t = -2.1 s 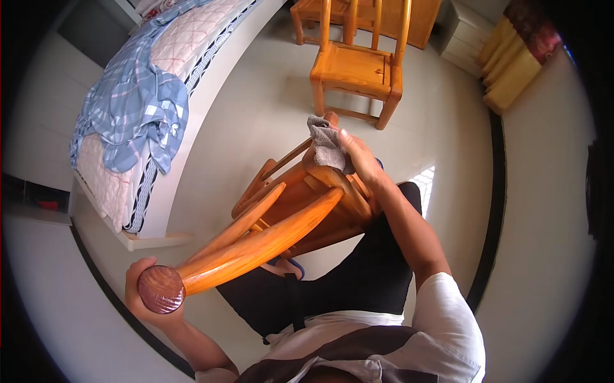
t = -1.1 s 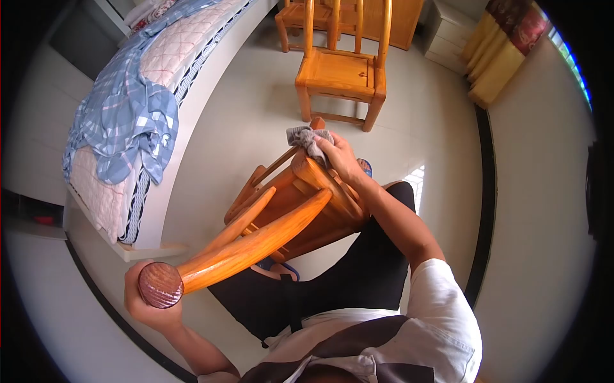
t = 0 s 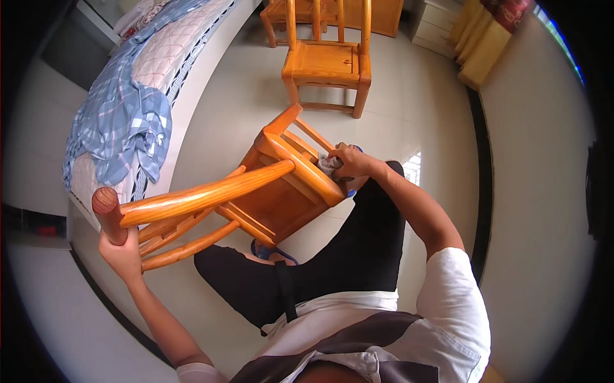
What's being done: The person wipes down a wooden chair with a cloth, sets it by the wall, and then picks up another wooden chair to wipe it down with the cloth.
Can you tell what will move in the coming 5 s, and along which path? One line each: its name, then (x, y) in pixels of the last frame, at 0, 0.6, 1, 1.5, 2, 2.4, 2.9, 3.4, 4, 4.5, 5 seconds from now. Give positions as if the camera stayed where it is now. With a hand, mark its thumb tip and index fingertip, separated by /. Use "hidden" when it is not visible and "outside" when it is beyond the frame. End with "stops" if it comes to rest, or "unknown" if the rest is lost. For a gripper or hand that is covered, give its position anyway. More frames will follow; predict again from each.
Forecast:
orange wooden chair: (245, 190) (240, 179) (232, 180) (246, 196) (220, 180) (225, 175) (236, 192) (224, 186) (205, 185) (195, 195) (192, 193)
grey cloth: (329, 165) (338, 137) (331, 146) (351, 119) (311, 164) (321, 139) (306, 134) (324, 146) (256, 124) (258, 150) (337, 134)
left hand: (128, 224)/(119, 216) (119, 208)/(110, 201) (117, 210)/(109, 205) (123, 247)/(119, 244) (111, 199)/(110, 205) (112, 198)/(108, 200) (120, 225)/(113, 221) (127, 211)/(119, 207) (133, 232)/(115, 203) (149, 238)/(136, 224) (148, 226)/(135, 213)
right hand: (333, 172)/(329, 153) (344, 152)/(345, 145) (338, 152)/(339, 148) (357, 119)/(360, 113) (319, 174)/(310, 158) (331, 133)/(324, 123) (316, 143)/(312, 127) (330, 137)/(320, 133) (287, 128)/(267, 126) (256, 142)/(240, 132) (348, 118)/(332, 104)

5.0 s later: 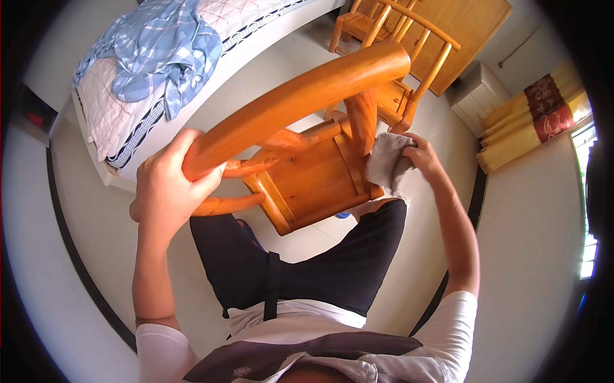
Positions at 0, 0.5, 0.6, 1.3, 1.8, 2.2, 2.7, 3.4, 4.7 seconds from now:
orange wooden chair: (297, 153) (312, 152) (315, 153) (292, 189) (287, 214) (273, 221) (264, 219) (268, 215) (249, 225)
grey cloth: (389, 161) (363, 165) (363, 173) (333, 227) (346, 246) (284, 179) (296, 202) (275, 241) (253, 195)
left hand: (214, 164)/(203, 140) (193, 178)/(183, 159) (197, 177)/(191, 156) (160, 191)/(158, 186) (164, 191)/(156, 197) (155, 199)/(149, 205) (150, 201)/(145, 205) (151, 205)/(145, 208) (150, 204)/(144, 210)
right hand: (404, 153)/(395, 135) (367, 151)/(380, 138) (370, 157)/(383, 147) (343, 222)/(347, 216) (342, 256)/(341, 241) (299, 172)/(296, 159) (316, 210)/(304, 202) (303, 260)/(284, 242) (259, 192)/(254, 178)

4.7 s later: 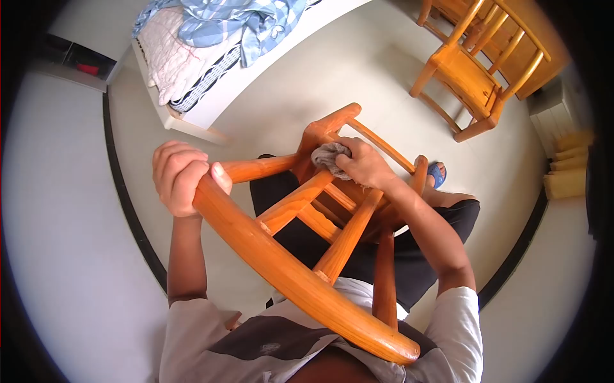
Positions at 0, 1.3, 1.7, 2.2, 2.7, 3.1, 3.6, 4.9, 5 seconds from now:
orange wooden chair: (331, 199) (332, 204) (331, 201) (333, 200) (346, 198) (341, 194) (350, 200) (344, 203) (345, 204)
grey cloth: (330, 159) (277, 131) (304, 136) (394, 179) (341, 139) (334, 119) (395, 152) (408, 171) (403, 172)
left hand: (216, 158)/(207, 165) (234, 166)/(197, 145) (225, 167)/(200, 155) (223, 171)/(199, 161) (226, 166)/(202, 155) (221, 171)/(199, 157) (223, 163)/(200, 151) (225, 164)/(199, 152) (227, 165)/(200, 153)
right hand: (338, 157)/(334, 140) (285, 118)/(273, 109) (325, 141)/(310, 132) (412, 195)/(409, 191) (348, 146)/(349, 138) (341, 118)/(337, 109) (404, 152)/(401, 143) (420, 172)/(421, 169) (415, 172)/(416, 168)

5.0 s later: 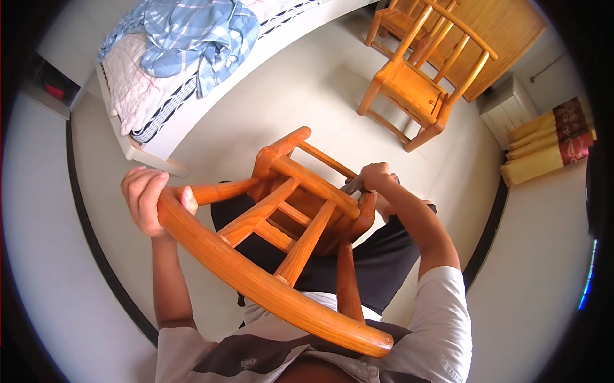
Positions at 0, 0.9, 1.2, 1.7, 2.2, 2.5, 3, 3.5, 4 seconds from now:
grey cloth: (354, 185) (326, 179) (287, 156) (354, 198) (356, 180) (362, 199) (361, 184) (360, 201) (258, 144)
right hand: (366, 184)/(367, 180) (325, 178)/(321, 178) (292, 154)/(283, 149) (368, 201)/(356, 200) (375, 186)/(368, 183) (377, 213)/(367, 208) (378, 176)/(375, 174) (369, 200)/(364, 195) (278, 155)/(266, 149)

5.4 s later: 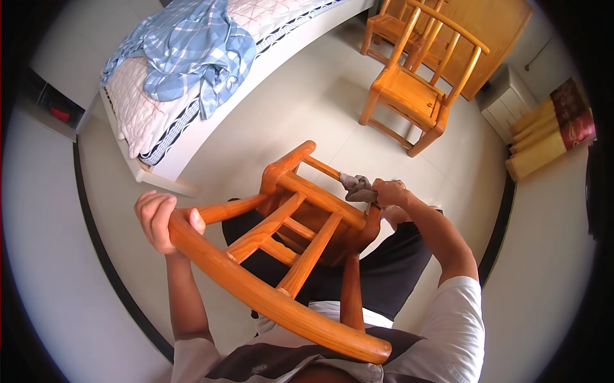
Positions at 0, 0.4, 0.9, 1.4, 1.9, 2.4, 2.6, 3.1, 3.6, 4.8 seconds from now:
grey cloth: (359, 189) (354, 189) (360, 202) (349, 199) (322, 191) (323, 197) (289, 179) (315, 194) (296, 191) (307, 202)
right hand: (377, 201)/(369, 191) (364, 200)/(360, 196) (380, 211)/(369, 208) (357, 204)/(350, 196) (343, 206)/(330, 196) (333, 204)/(324, 196) (297, 188)/(290, 176) (337, 204)/(322, 203) (298, 185)/(288, 184) (308, 198)/(299, 195)

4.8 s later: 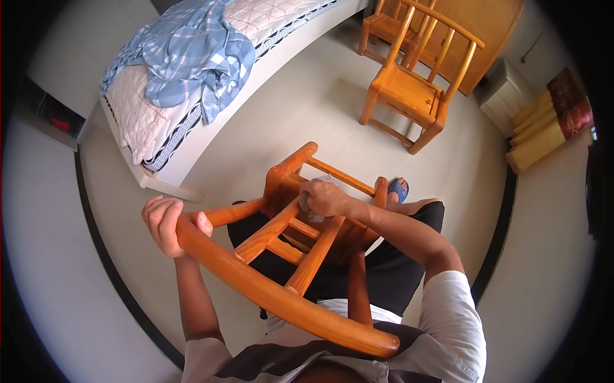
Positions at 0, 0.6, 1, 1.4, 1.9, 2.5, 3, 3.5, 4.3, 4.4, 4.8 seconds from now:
grey cloth: (312, 201) (289, 182) (339, 191) (278, 163) (293, 171) (311, 182) (280, 165) (312, 181) (318, 194) (306, 199) (287, 225)
right hand: (312, 197)/(303, 195) (310, 184)/(299, 173) (356, 192)/(348, 188) (288, 173)/(279, 163) (314, 182)/(303, 170) (324, 189)/(316, 179) (284, 180)/(277, 167) (318, 197)/(322, 188) (314, 208)/(318, 199) (302, 217)/(306, 208) (296, 241)/(293, 238)

